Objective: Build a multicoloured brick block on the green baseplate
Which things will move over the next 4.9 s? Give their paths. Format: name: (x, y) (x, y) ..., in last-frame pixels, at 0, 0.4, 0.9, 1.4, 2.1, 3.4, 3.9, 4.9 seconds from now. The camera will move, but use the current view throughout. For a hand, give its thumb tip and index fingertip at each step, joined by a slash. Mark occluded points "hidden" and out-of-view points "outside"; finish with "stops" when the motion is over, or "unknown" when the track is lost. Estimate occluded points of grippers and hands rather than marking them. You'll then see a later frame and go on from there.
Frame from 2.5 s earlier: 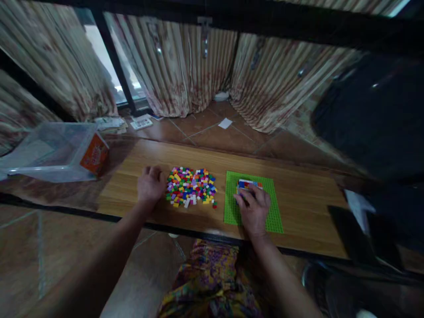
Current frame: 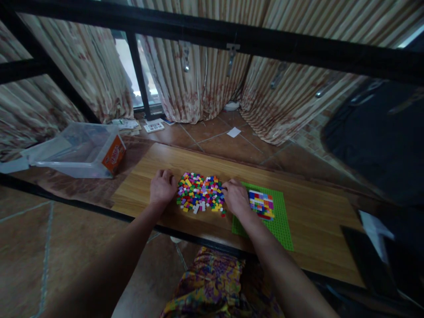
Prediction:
small blue brick: (225, 196) (235, 213) (231, 214) (229, 216) (272, 224) hidden hidden hidden
right hand: (223, 189)/(221, 190) (237, 216)/(236, 216) (255, 226)/(248, 224) (228, 216)/(227, 214) (273, 227)/(271, 222) (270, 214)/(271, 216) (269, 215)/(270, 216) (225, 217)/(219, 216)

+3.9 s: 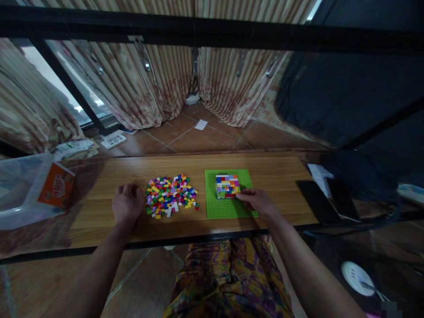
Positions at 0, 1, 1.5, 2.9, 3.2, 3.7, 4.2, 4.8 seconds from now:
small red brick: (197, 208) (196, 211) (196, 210) (237, 190) hidden hidden hidden hidden
right hand: (236, 194)/(239, 195) (199, 211)/(194, 212) (198, 211)/(195, 212) (236, 194)/(237, 191) (235, 194)/(238, 189) (244, 191)/(245, 188) (217, 204)/(212, 202) (197, 207)/(195, 210)

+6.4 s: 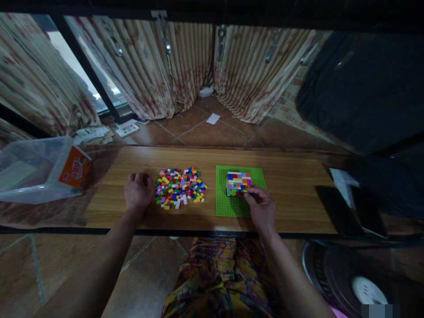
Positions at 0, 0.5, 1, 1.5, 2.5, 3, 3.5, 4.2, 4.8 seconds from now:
small white brick: (203, 201) (203, 201) (203, 201) (203, 201) (242, 194) (242, 194) hidden hidden hidden
right hand: (247, 193)/(246, 191) (250, 195)/(251, 193) (210, 207)/(206, 203) (203, 200)/(202, 202) (244, 197)/(242, 195) (244, 194)/(245, 191) (242, 193)/(245, 191) (207, 208)/(201, 206) (201, 204)/(199, 204)

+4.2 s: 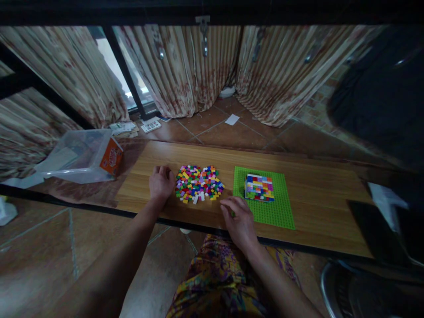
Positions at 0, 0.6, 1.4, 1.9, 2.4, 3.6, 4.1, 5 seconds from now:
small yellow brick: (213, 199) (213, 199) (220, 201) (214, 208) stops
right hand: (224, 206)/(219, 204) (218, 202)/(216, 201) (221, 202)/(215, 201) (226, 194)/(218, 198) (227, 207)/(226, 207) (264, 199)/(260, 197) (261, 196)/(259, 194) (264, 197)/(264, 194)

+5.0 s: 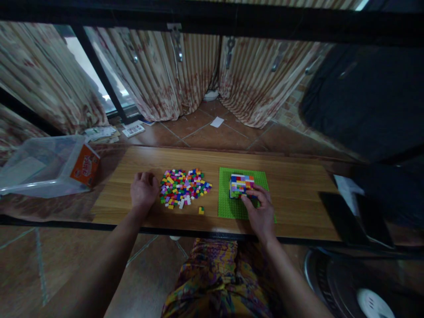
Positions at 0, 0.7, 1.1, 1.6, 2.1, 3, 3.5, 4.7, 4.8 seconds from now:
small yellow brick: (201, 211) (202, 210) (199, 218) (198, 216) (197, 214) hidden hidden (204, 199) (201, 199)
right hand: (246, 196)/(247, 194) (200, 212)/(198, 207) (198, 218)/(196, 218) (195, 220)/(192, 217) (197, 216)/(197, 215) (201, 204)/(200, 210) (200, 207)/(200, 206) (202, 201)/(203, 199) (200, 200)/(201, 199)

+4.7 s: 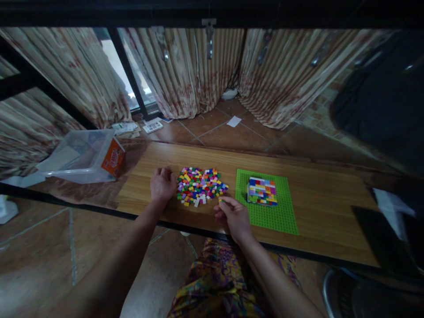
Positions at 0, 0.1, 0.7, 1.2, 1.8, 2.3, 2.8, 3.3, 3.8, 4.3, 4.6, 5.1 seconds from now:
small yellow brick: (221, 200) (218, 199) (230, 202) (262, 207) (259, 198) (260, 198) hidden hidden hidden hidden hidden hidden
small dark green brick: (222, 201) (222, 201) (220, 201) (220, 201) (220, 201) (220, 201) (220, 201) (220, 201) (219, 201) (253, 199) (253, 196) (253, 195)
right hand: (219, 201)/(219, 199) (217, 200)/(217, 198) (231, 200)/(228, 202) (266, 210)/(261, 208) (260, 200)/(258, 199) (262, 199)/(259, 199) (265, 202)/(263, 197) (237, 211)/(233, 207) (220, 202)/(216, 203) (259, 203)/(251, 199) (257, 201)/(251, 196) (256, 200)/(251, 198)

